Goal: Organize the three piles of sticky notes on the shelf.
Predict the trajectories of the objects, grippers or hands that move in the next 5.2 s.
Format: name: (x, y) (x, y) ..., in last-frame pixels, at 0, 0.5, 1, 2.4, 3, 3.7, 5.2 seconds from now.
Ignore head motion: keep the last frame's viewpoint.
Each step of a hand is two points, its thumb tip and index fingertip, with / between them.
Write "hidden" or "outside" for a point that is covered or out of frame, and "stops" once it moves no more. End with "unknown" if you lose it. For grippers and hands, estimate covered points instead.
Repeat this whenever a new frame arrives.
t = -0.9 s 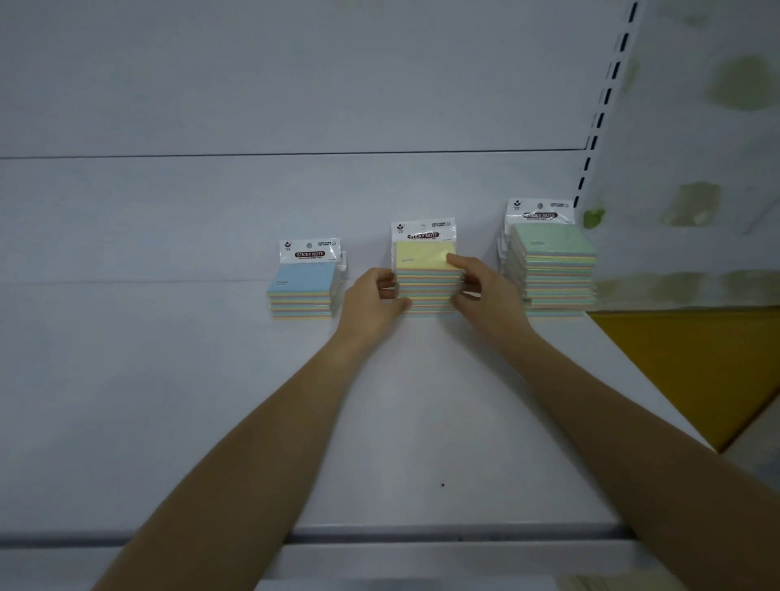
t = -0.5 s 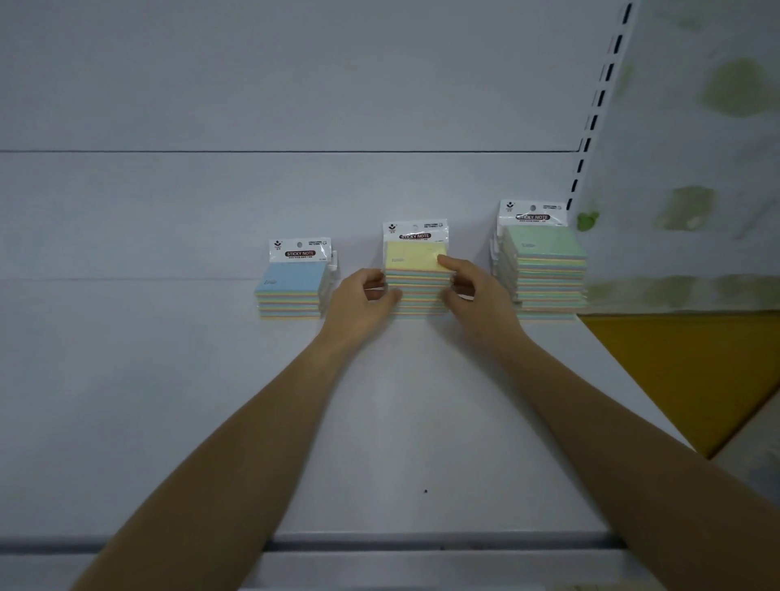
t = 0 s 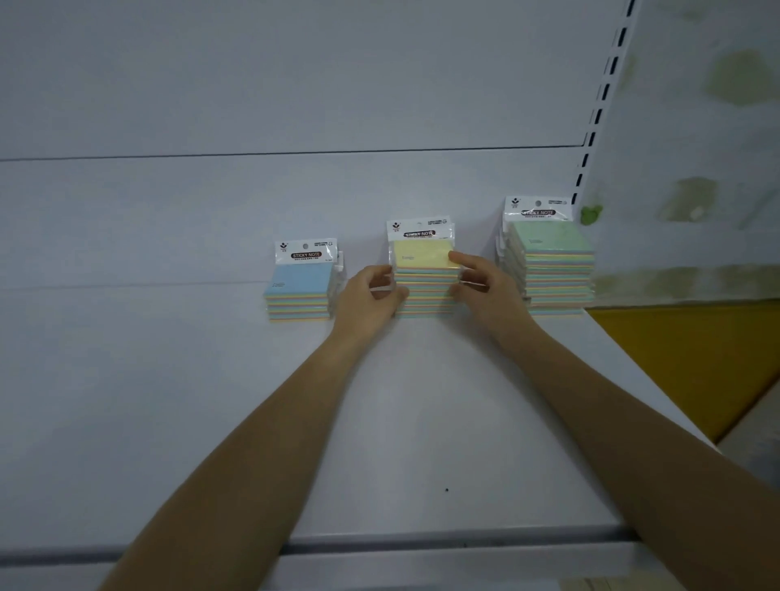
left hand: (406, 289)/(394, 269) (395, 268)/(391, 254) (408, 283)/(404, 264) (406, 308)/(395, 295) (561, 305)/(547, 275) (531, 295)/(520, 280) (529, 288)/(519, 293)
right hand: (453, 286)/(448, 253) (453, 277)/(451, 248) (456, 276)/(452, 251) (460, 295)/(468, 266) (597, 289)/(617, 258) (573, 301)/(566, 286) (583, 288)/(578, 271)

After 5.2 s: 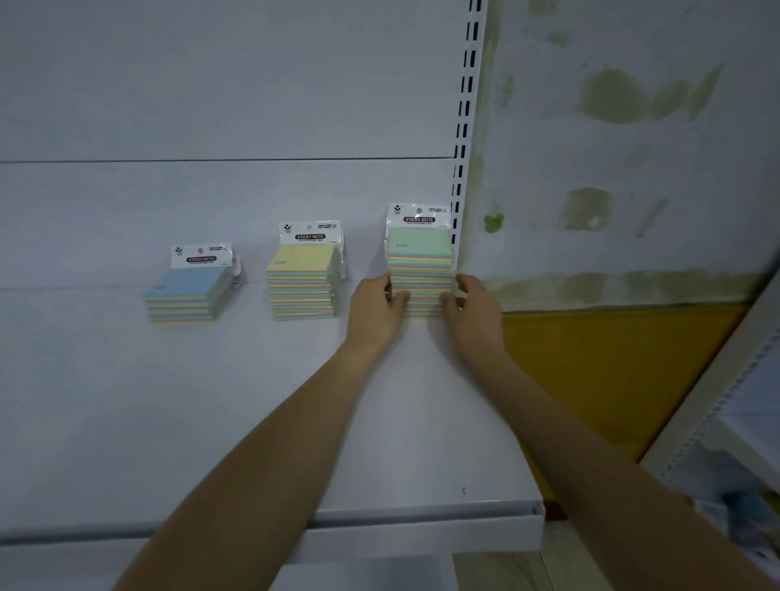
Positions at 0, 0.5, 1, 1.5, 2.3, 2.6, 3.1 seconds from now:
left hand: (404, 290)/(399, 295) (407, 293)/(395, 295) (399, 277)/(395, 260) (395, 260)/(392, 249) (409, 299)/(389, 268) (401, 307)/(404, 280) (403, 315)/(392, 284)
right hand: (449, 290)/(452, 275) (442, 297)/(451, 277) (447, 283)/(451, 256) (454, 267)/(457, 244) (442, 306)/(451, 273) (448, 309)/(442, 292) (449, 311)/(443, 293)

